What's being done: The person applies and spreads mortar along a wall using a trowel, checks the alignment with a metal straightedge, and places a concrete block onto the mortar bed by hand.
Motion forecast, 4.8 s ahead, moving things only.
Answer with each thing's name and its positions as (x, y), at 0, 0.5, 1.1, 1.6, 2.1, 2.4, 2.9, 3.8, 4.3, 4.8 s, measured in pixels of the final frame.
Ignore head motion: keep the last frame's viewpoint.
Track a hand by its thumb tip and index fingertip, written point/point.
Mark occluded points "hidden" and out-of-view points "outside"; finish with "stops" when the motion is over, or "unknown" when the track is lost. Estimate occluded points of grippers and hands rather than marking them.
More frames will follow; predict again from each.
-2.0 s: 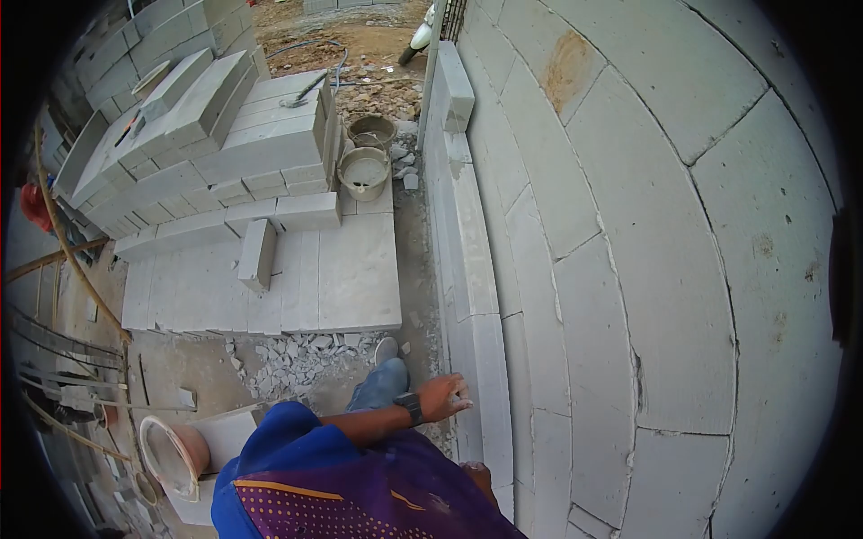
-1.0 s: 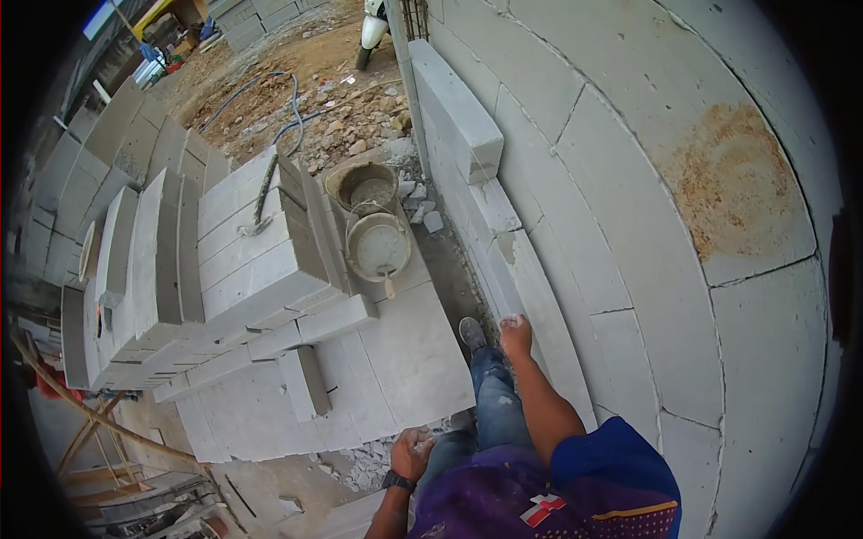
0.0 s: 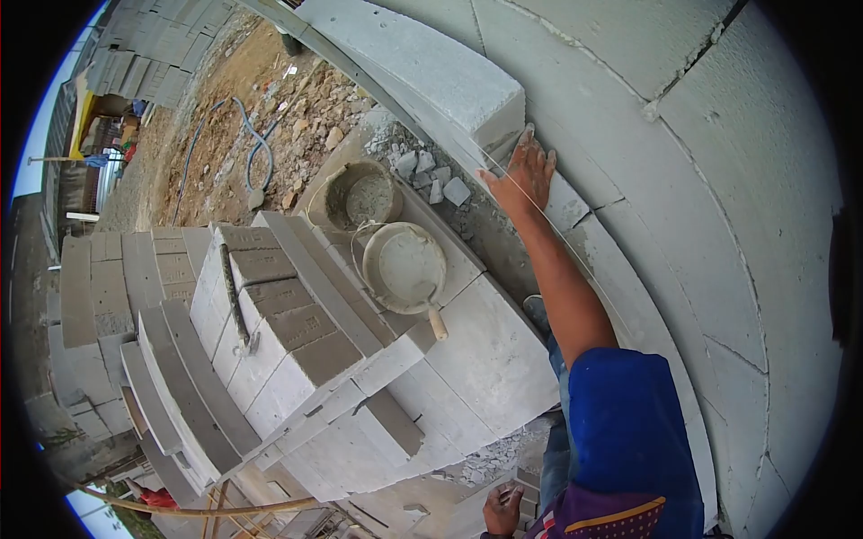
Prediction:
wooden-handled mortar trowel: (430, 303) (430, 303) (430, 303) (430, 303) (430, 303) (430, 303) (430, 303) (430, 303) (430, 303) (412, 279)
left hand: (518, 491)/(507, 484) (517, 490)/(510, 489) (515, 486)/(507, 485) (515, 484)/(507, 482) (511, 483)/(502, 480) (488, 474)/(477, 470) (408, 450)/(393, 443) (292, 349)/(254, 350) stops

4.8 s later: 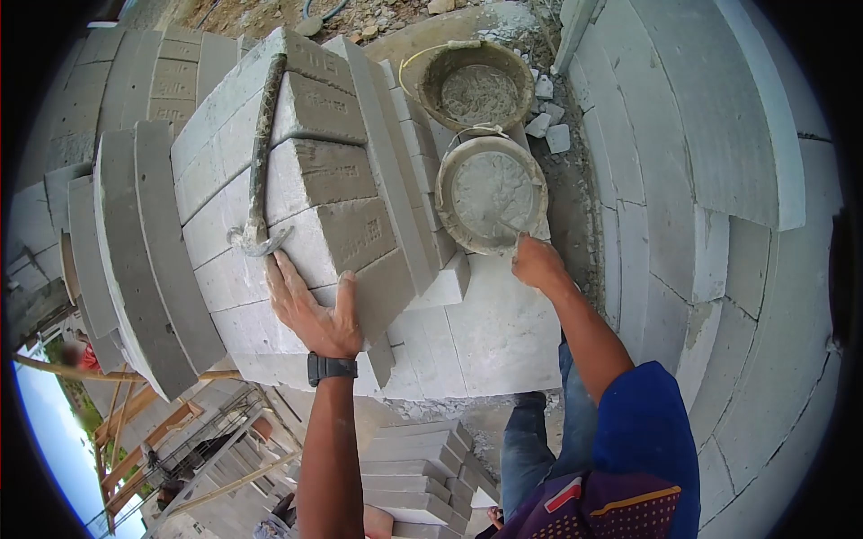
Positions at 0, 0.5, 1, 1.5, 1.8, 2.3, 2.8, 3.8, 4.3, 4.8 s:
wooden-handled mortar trowel: (515, 226) (503, 204) (532, 269) (719, 312) (716, 314) (709, 381) (722, 354) (712, 313) (716, 307) (707, 333)
right hand: (518, 260)/(524, 238) (491, 240)/(496, 231) (537, 326)/(533, 302) (678, 369)/(695, 348) (687, 380)/(709, 364) (668, 425)/(690, 414) (684, 396)/(697, 384) (704, 353)/(694, 353) (710, 352)/(701, 349) (698, 376)/(691, 372)

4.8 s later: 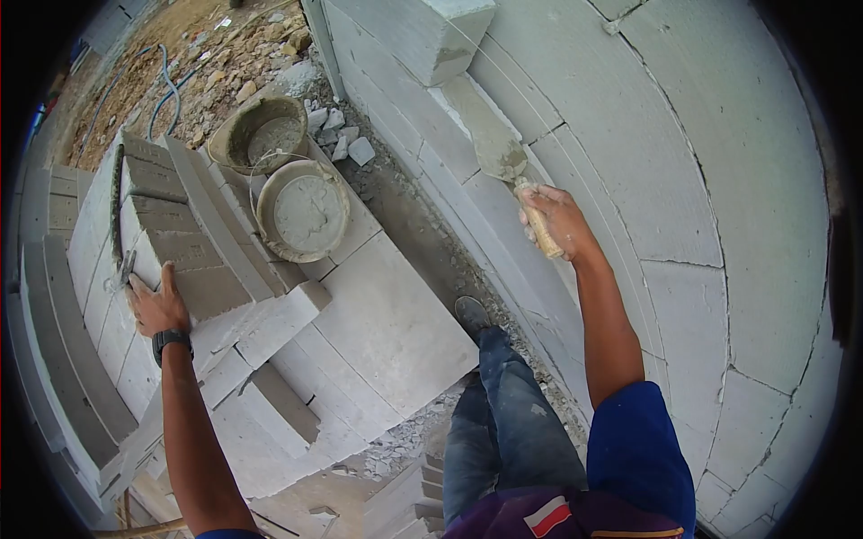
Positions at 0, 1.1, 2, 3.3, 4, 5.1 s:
wooden-handled mortar trowel: (506, 159) (483, 151) (454, 190) (486, 130) (536, 202) (551, 212)
right hand: (526, 193)/(521, 200) (501, 183)/(486, 189) (477, 226)/(474, 232) (506, 157)/(498, 168) (552, 242)/(544, 245) (565, 247)/(553, 251)

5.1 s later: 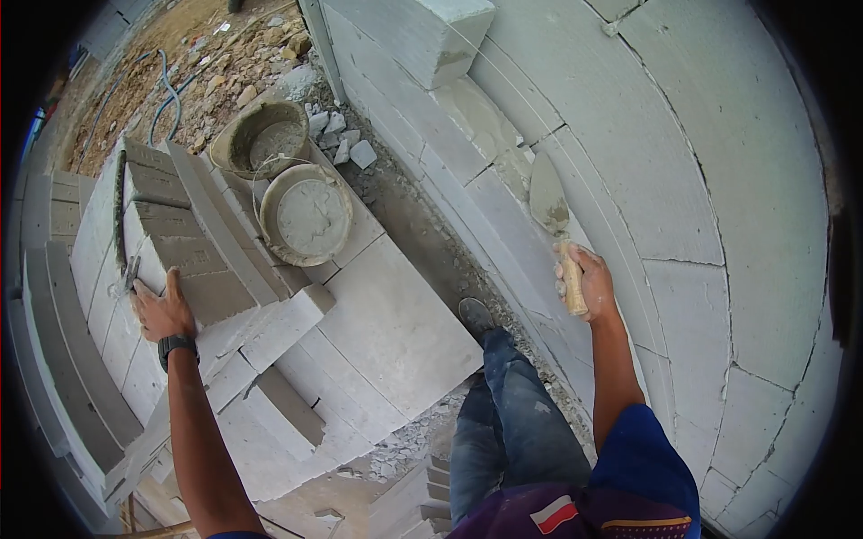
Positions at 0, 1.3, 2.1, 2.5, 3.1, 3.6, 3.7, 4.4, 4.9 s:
wooden-handled mortar trowel: (553, 213) (331, 222) (564, 211) (532, 171) (515, 177) (554, 236) (558, 244) (567, 221) (561, 229)
right hand: (568, 247)/(556, 251) (351, 258)/(354, 251) (569, 274)/(578, 245) (544, 233)/(557, 206) (508, 212)/(506, 218) (550, 279)/(547, 283) (554, 288)/(550, 292) (605, 252)/(577, 255) (595, 267)/(581, 267)

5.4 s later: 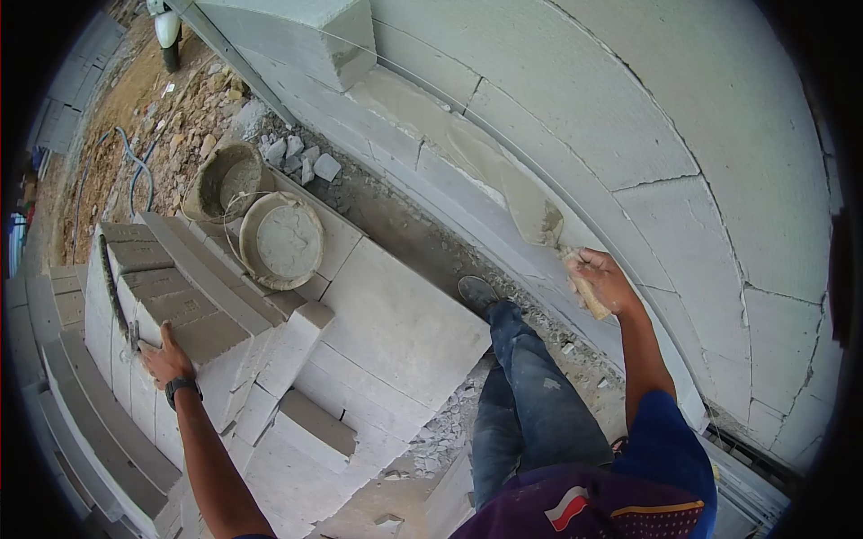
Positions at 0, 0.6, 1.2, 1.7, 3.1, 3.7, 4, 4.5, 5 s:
wooden-handled mortar trowel: (542, 224) (515, 248) (456, 178) (518, 215) (486, 301) (304, 258) (284, 240) (292, 236) (340, 247)
right hand: (572, 264)/(566, 261) (525, 302)/(515, 298) (454, 223)/(458, 234) (511, 257)/(512, 269) (483, 341)/(478, 346) (326, 289)/(332, 274) (291, 263)/(295, 257) (304, 266)/(322, 258) (368, 306)/(379, 287)

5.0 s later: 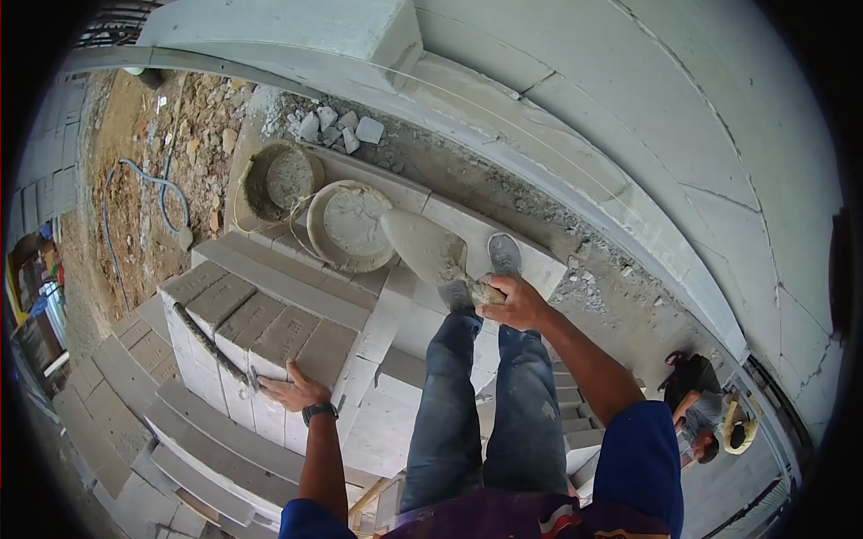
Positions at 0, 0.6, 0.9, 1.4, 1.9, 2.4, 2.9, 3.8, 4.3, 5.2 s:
wooden-handled mortar trowel: (440, 259) (676, 262) (674, 261) (667, 250) (664, 289) (628, 247) (633, 255) (629, 259) (665, 278) (642, 262)
left hand: (288, 362)/(258, 379) (363, 356)/(317, 353) (527, 343)/(495, 322) (519, 368)/(498, 354) (415, 356)/(397, 334) (376, 371)/(361, 346) (368, 374)/(356, 355) stops
right hand: (479, 313)/(481, 288) (676, 311)/(684, 295) (683, 296)/(687, 280) (678, 284)/(677, 269) (650, 317)/(643, 320) (616, 274)/(602, 283) (619, 287)/(621, 289) (620, 296)/(620, 292) (650, 303)/(651, 302) (631, 287)/(618, 294)

